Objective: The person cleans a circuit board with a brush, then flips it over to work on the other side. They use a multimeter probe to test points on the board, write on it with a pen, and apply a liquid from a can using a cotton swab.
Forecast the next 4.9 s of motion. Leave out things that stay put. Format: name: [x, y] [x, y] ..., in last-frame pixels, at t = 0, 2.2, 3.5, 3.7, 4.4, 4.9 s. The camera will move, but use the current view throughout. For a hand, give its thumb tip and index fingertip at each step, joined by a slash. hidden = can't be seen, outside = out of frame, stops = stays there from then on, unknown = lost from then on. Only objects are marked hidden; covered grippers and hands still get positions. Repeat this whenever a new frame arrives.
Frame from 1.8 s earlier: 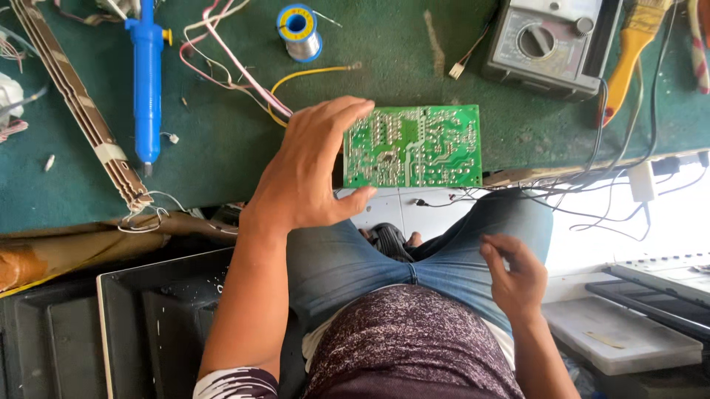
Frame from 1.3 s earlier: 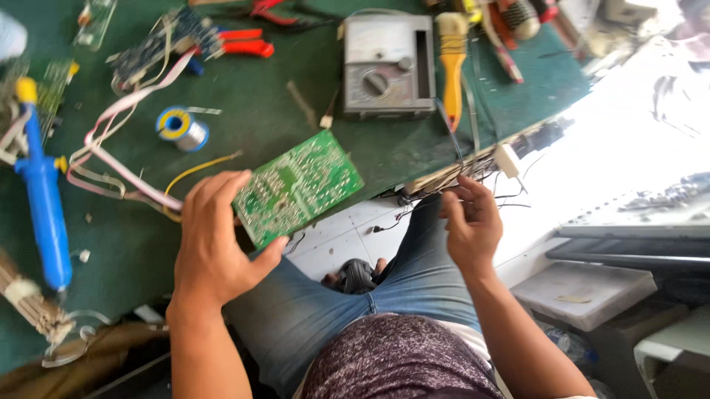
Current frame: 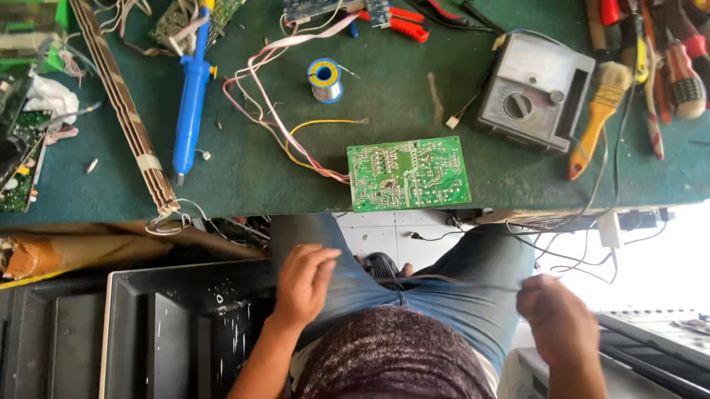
green circuit board with wires: [408, 174] [454, 111] [363, 156] [369, 161] [351, 167] [351, 167]
red multimeter probe: hidden [532, 260] hidden hidden hidden [458, 169]
left hand: [332, 264]/[338, 253] [385, 47]/[525, 47] [320, 191]/[385, 115] [336, 207]/[381, 125] [431, 280]/[447, 257] [331, 234]/[273, 138]
right hand: [536, 294]/[531, 293] [511, 273]/[502, 262] [481, 282]/[473, 267] [481, 284]/[474, 272] [426, 289]/[416, 256] [451, 165]/[442, 157]

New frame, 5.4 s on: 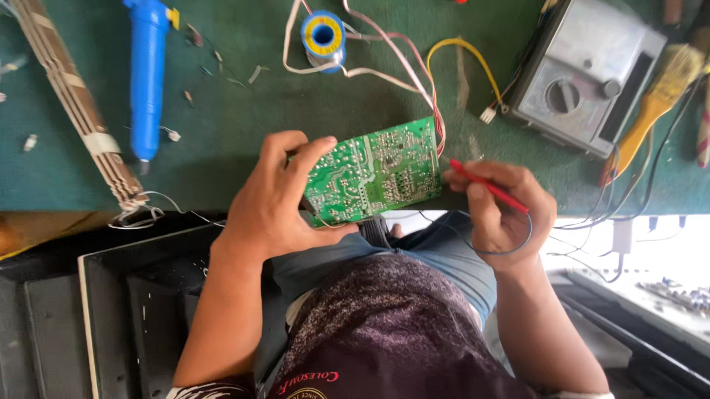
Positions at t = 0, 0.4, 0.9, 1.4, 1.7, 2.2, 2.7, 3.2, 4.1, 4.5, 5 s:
red multimeter probe: [489, 186] [480, 200] [481, 204] [490, 187] [488, 183] [486, 179] [481, 195] [478, 190] [485, 178] [487, 171] [480, 175]
right hand: [476, 177]/[473, 168] [455, 166]/[460, 165] [453, 162]/[455, 167] [462, 155]/[463, 158] [461, 152]/[459, 155] [462, 152]/[460, 155] [454, 158]/[455, 161] [453, 156]/[453, 161] [465, 154]/[462, 156] stops

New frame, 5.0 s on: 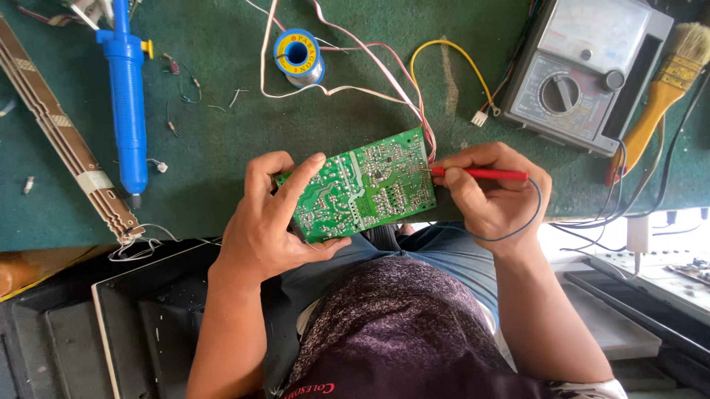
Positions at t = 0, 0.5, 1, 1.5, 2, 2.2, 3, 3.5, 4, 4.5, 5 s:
green circuit board with wires: [358, 186] [360, 183] [363, 186] [352, 208] [353, 224] [353, 224] [346, 207] [325, 230] [323, 214] [323, 203] [335, 205]
red multimeter probe: [480, 174] [480, 169] [496, 118] [502, 95] [473, 82] [461, 91] [316, 279] stops
gray analog multimeter: [578, 72] [578, 72] [578, 72] [578, 72] [578, 72] [578, 72] [578, 72] [560, 74] [515, 166] [524, 70] [524, 70]
left hand: [349, 235]/[318, 160] [348, 235]/[318, 157] [342, 233]/[306, 159] [316, 230]/[283, 164] [271, 194]/[271, 150] [260, 222]/[247, 176] [340, 252]/[292, 174] [315, 274]/[301, 185] [306, 253]/[304, 179] [309, 241]/[304, 176] [330, 247]/[309, 164]
right hand: [455, 165]/[451, 166] [456, 164]/[453, 164] [478, 153]/[480, 156] [476, 138]/[467, 133] [452, 127]/[453, 114] [450, 142]/[451, 123] [501, 237]/[507, 231] [559, 148]/[595, 117] [526, 235]/[545, 217] [594, 182]/[610, 145] [636, 46]/[691, 1]

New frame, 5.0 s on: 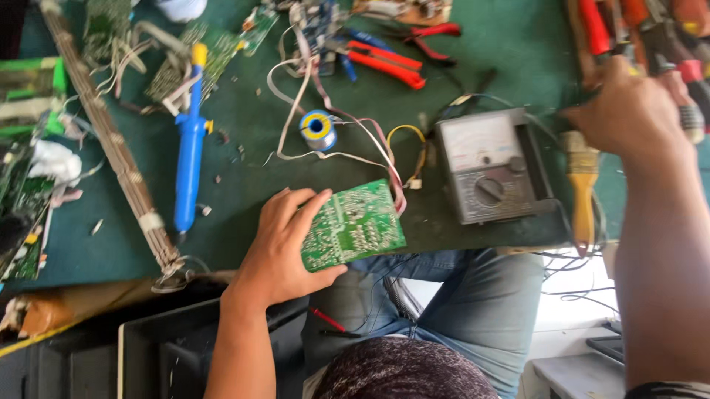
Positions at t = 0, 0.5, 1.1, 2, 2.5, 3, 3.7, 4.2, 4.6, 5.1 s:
black tweezers: hidden [470, 249] [444, 215] [447, 211] [452, 212] stops
right hand: [572, 109]/[603, 79] [482, 246]/[471, 246] [426, 213]/[414, 195] [407, 211]/[419, 209] stops

